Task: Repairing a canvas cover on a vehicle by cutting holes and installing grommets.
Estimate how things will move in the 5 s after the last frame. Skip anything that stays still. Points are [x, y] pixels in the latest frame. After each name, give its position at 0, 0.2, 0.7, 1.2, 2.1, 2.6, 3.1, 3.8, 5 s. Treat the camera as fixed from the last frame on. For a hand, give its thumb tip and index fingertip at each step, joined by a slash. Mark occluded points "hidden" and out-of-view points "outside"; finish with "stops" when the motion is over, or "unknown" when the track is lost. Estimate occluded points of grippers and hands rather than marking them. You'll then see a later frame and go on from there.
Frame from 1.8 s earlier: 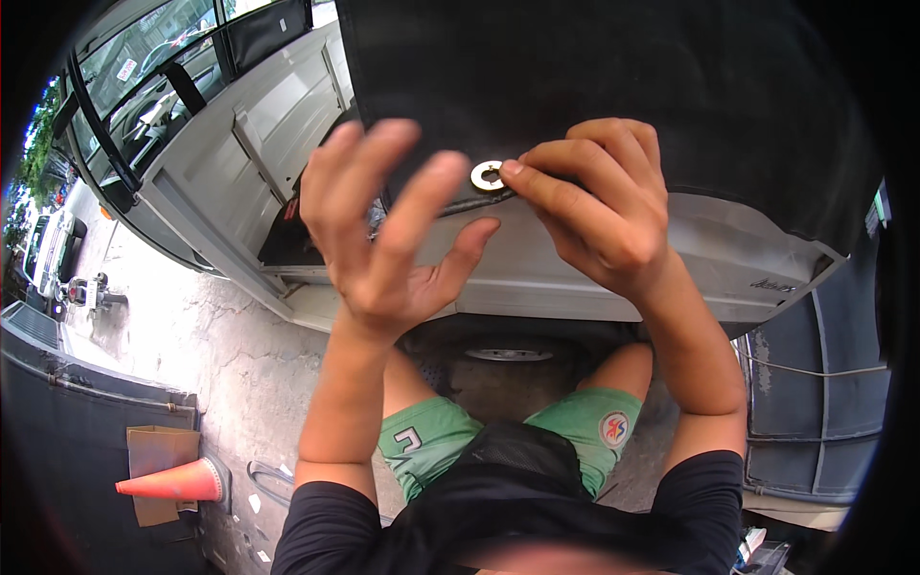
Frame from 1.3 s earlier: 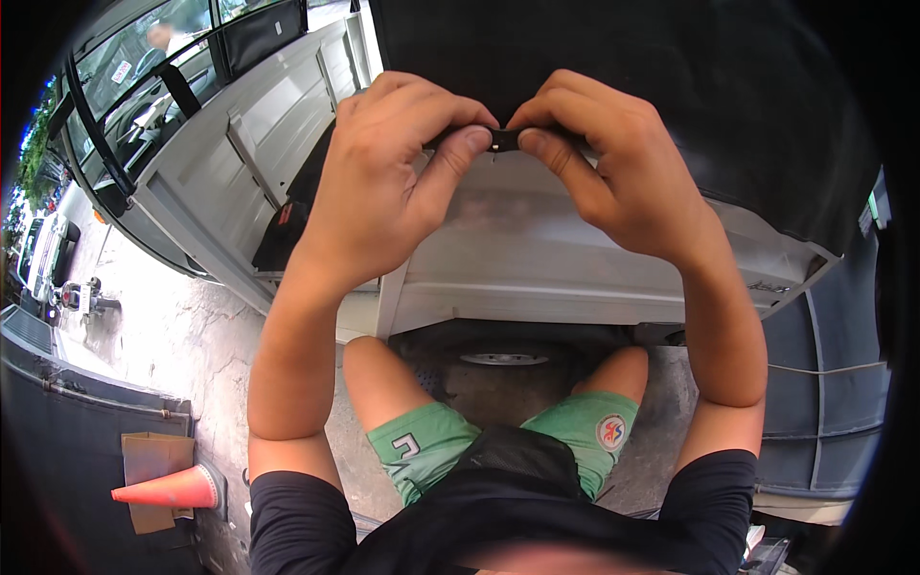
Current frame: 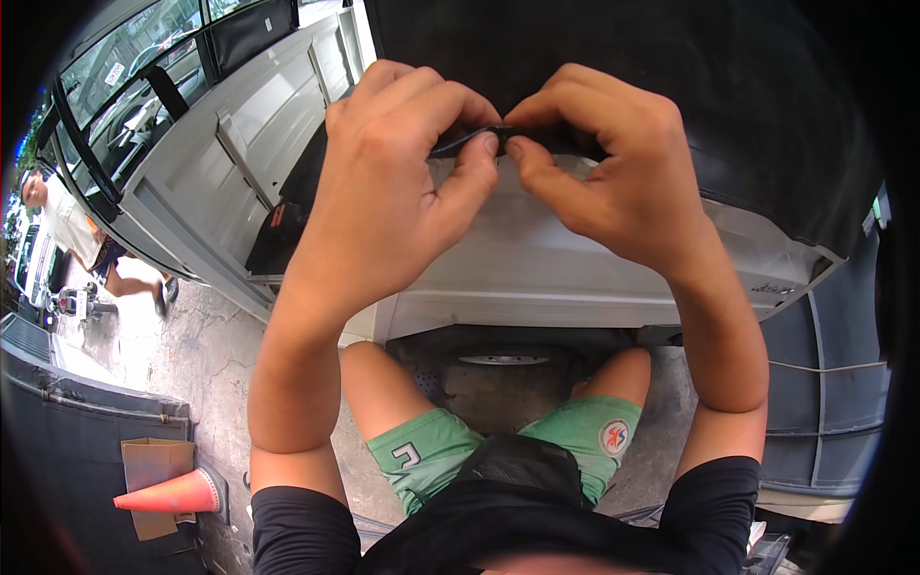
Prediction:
black canvas cover: [632, 75] [631, 80] [626, 81] [628, 82] [650, 84] [653, 87] [646, 88] [645, 84] [663, 79]
left hand: [471, 140]/[473, 122] [472, 145]/[478, 123] [479, 141]/[478, 124] [472, 143]/[477, 125] [473, 131]/[468, 115] [481, 143]/[475, 120] [483, 144]/[482, 129] [488, 147]/[484, 126] [447, 155]/[455, 121]
right hand: [525, 146]/[528, 120] [529, 146]/[531, 123] [530, 145]/[524, 122] [523, 142]/[530, 118] [553, 155]/[545, 124] [539, 142]/[531, 124] [547, 141]/[533, 118] [560, 148]/[544, 123] [535, 140]/[527, 115]

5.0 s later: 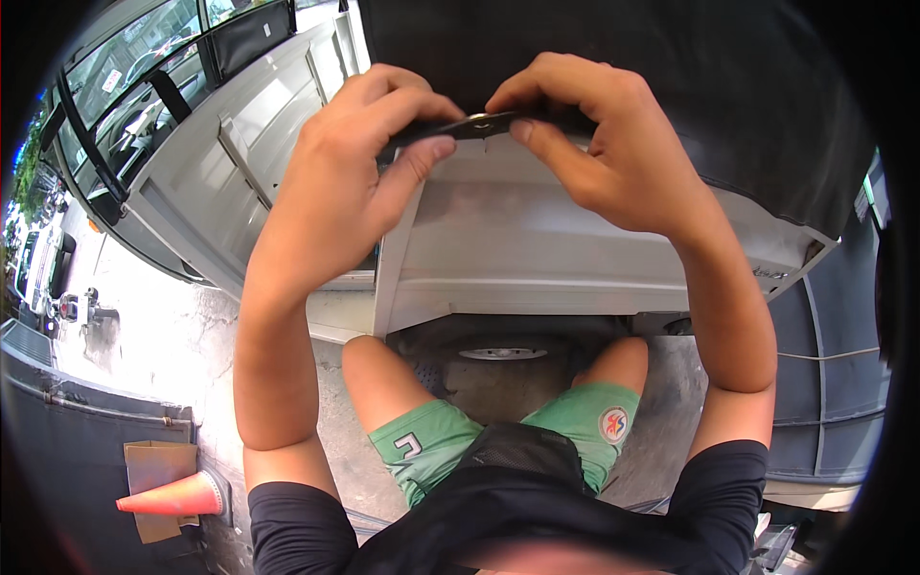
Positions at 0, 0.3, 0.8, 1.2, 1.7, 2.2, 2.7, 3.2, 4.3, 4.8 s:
black canvas cover: [635, 66] [644, 60] [632, 63] [635, 64] [661, 68] [640, 62] stops
left hand: [442, 142]/[449, 112] [446, 111]/[447, 97] [454, 107]/[450, 100] [454, 106]/[451, 101] [466, 101]/[457, 98] [463, 97]/[459, 95] [459, 102]/[456, 99] [462, 99]/[454, 100] [450, 134]/[452, 109] [448, 137]/[453, 108]
right hand: [521, 126]/[513, 104] [508, 110]/[503, 96] [494, 119]/[500, 93] [496, 108]/[500, 89] [520, 98]/[515, 80] [507, 95]/[503, 83] [499, 100]/[504, 90] [499, 103]/[506, 90] [510, 131]/[502, 105] [506, 130]/[505, 104]

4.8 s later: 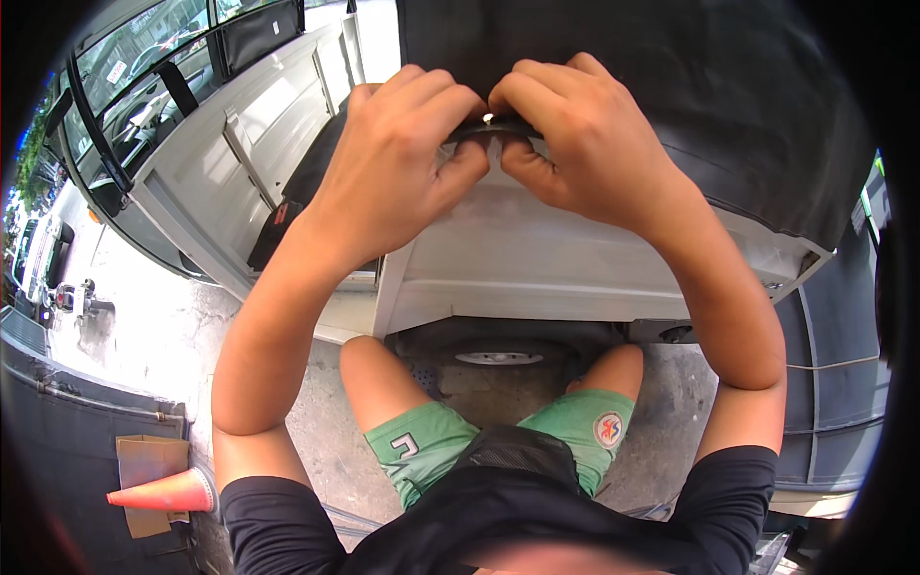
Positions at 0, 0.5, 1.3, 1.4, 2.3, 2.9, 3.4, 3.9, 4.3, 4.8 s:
black canvas cover: [647, 78] [679, 51] [577, 30] [578, 31] [538, 29] [531, 25] [571, 29] [598, 43] [581, 39] [567, 38]
left hand: [460, 142]/[466, 114] [462, 65]/[450, 75] [444, 81]/[470, 61] [436, 80]/[466, 59] [440, 101]/[484, 77] [439, 97]/[479, 60] [452, 90]/[475, 60] [475, 92]/[478, 61] [475, 95]/[472, 54] [485, 83]/[470, 44]
right hand: [515, 138]/[516, 113] [508, 85]/[521, 77] [513, 53]/[548, 61] [512, 52]/[549, 61] [518, 65]/[572, 63] [521, 52]/[567, 42] [527, 67]/[567, 57] [538, 73]/[552, 65] [517, 78]/[525, 26] [534, 68]/[536, 21]

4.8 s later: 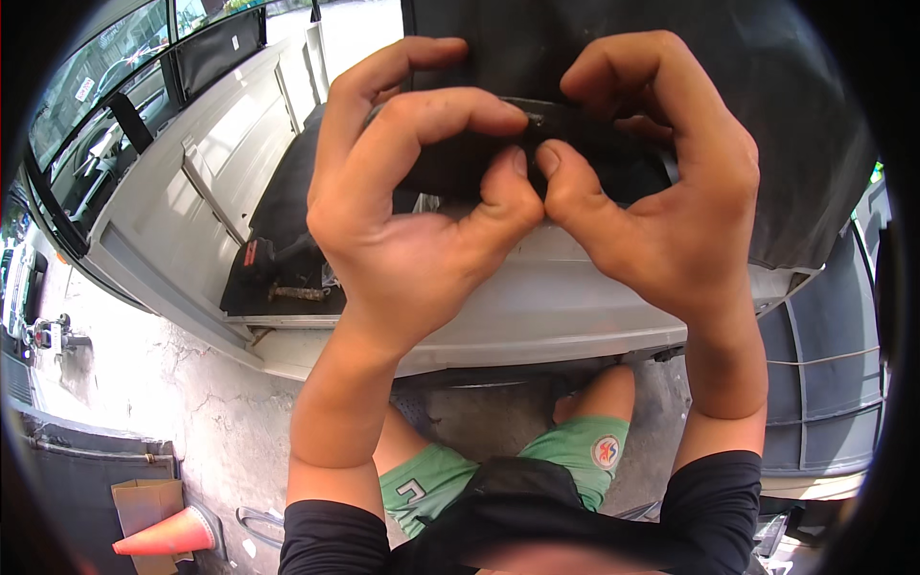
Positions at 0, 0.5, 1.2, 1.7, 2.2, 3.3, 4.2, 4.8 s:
black canvas cover: [625, 108] [645, 109] [585, 17] [608, 58] [609, 32] [733, 130] [656, 133] [655, 138]
thin metal backing washer: hidden hidden hidden hidden hidden [493, 187] [497, 147] [515, 148]
left hand: [505, 153]/[493, 101] [503, 158]/[467, 81] [548, 146]/[492, 47] [330, 295]/[323, 284] [335, 290]/[330, 282] [487, 210]/[446, 176] [489, 158]/[467, 132] [476, 167]/[507, 154]
right hand: [574, 140]/[590, 80] [550, 131]/[598, 95] [591, 102]/[640, 71] [666, 100]/[678, 57] [696, 113]/[716, 64] [532, 139]/[619, 104] [567, 146]/[571, 96] [558, 148]/[549, 108]

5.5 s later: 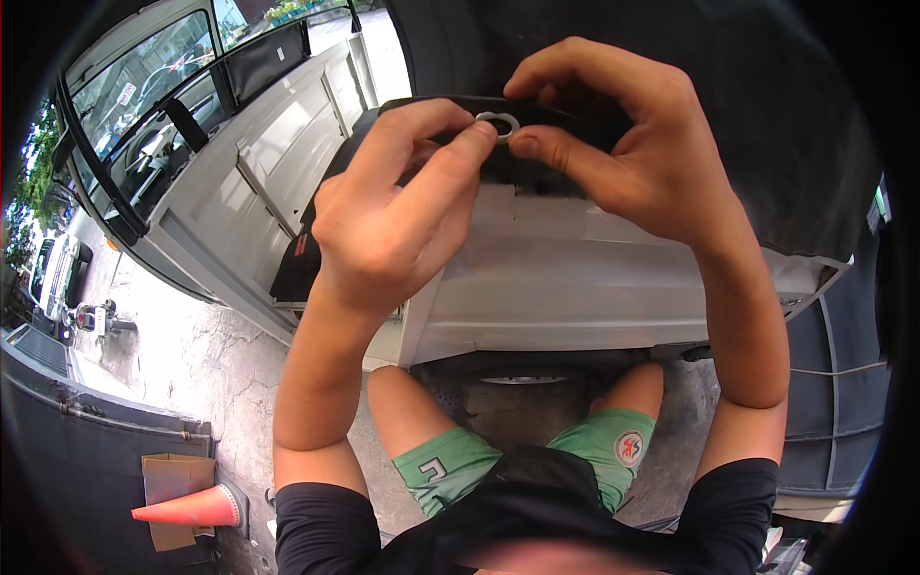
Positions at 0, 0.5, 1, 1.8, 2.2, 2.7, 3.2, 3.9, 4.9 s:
black canvas cover: [611, 108] [610, 110] [610, 114] [607, 109] [618, 116] [659, 127] [612, 123] [616, 101] [451, 39]
thin metal backing washer: [497, 126] [505, 124] [508, 123] [507, 111] [510, 105] [508, 114] [514, 103] [511, 108] hidden
left hand: [464, 141]/[480, 127] [476, 135]/[485, 107] [470, 130]/[479, 108] [480, 120]/[467, 63] [484, 113]/[469, 74] [489, 110]/[486, 88] [488, 100]/[504, 75] [481, 116]/[464, 67] [582, 150]/[574, 120]
right hand: [535, 143]/[526, 93] [530, 138]/[525, 86] [529, 137]/[523, 86] [524, 131]/[529, 80] [534, 120]/[540, 90] [509, 85]/[541, 84] [511, 67]/[567, 62] [533, 109]/[559, 80] [405, 390]/[403, 373]

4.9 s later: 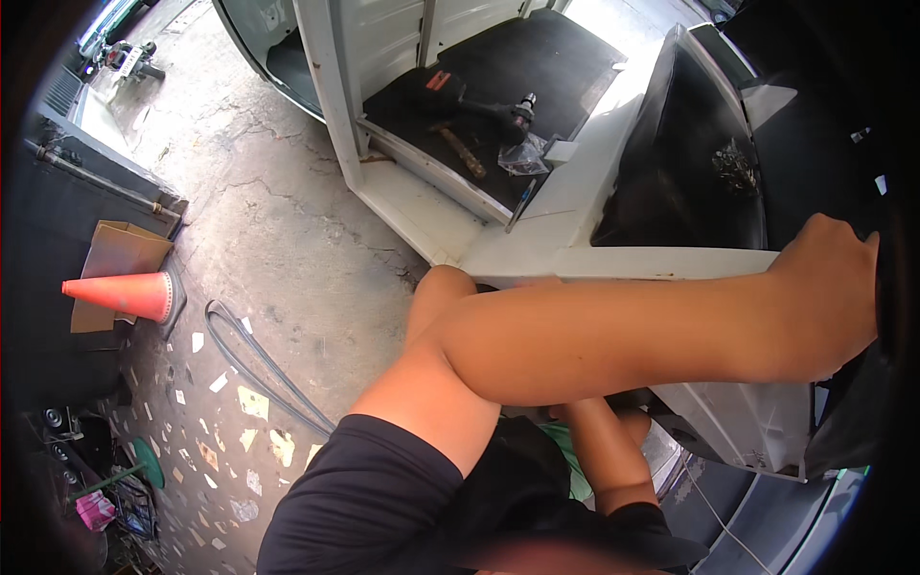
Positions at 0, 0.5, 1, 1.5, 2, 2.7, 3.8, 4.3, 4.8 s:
black canvas cover: [848, 180] [868, 180] [874, 357] [864, 353] [862, 358] [864, 354] [868, 371] [872, 373] hidden
thin metal backing washer: hidden hidden [847, 319] [848, 289] [848, 285] [847, 286] [855, 296] [858, 307] hidden
small worn hammer: [459, 147] [465, 146] [450, 169] [627, 367] [842, 394] [842, 412] hidden [871, 348] [859, 349]
left hand: [834, 336]/[844, 319] [827, 328]/[849, 303] [836, 300]/[851, 302] [839, 266]/[857, 281] [837, 264]/[855, 277] [837, 267]/[854, 275] [845, 282]/[862, 289] [857, 290]/[870, 287] [842, 282]/[858, 282]
right hand: [503, 318]/[505, 295] [456, 177]/[474, 165] [474, 214]/[482, 199] [585, 396]/[571, 378] [790, 384]/[822, 351] [786, 375]/[827, 376] unknown

